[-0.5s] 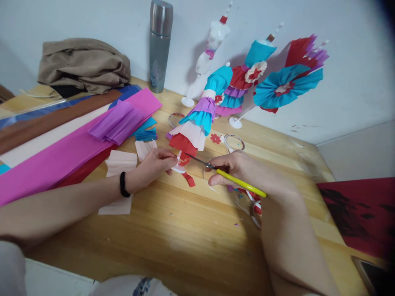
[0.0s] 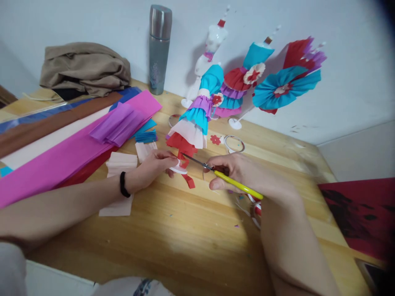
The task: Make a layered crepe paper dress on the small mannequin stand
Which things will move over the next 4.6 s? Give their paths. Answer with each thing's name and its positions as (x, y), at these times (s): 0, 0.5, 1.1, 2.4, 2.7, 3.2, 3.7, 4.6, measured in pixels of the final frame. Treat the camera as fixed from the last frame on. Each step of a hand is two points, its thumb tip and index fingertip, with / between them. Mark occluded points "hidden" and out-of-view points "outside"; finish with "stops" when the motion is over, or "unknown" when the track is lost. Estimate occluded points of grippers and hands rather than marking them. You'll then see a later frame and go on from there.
small mannequin in tiered blue, purple, pale pink and red paper dress: (196, 119) (193, 118) (197, 121) (202, 123) stops
right hand: (202, 185)/(220, 182) (204, 187)/(209, 180) (198, 183)/(202, 178) (201, 187)/(205, 182) (199, 187)/(208, 184) (199, 189)/(209, 183) (196, 186)/(208, 181) (193, 184)/(205, 184)

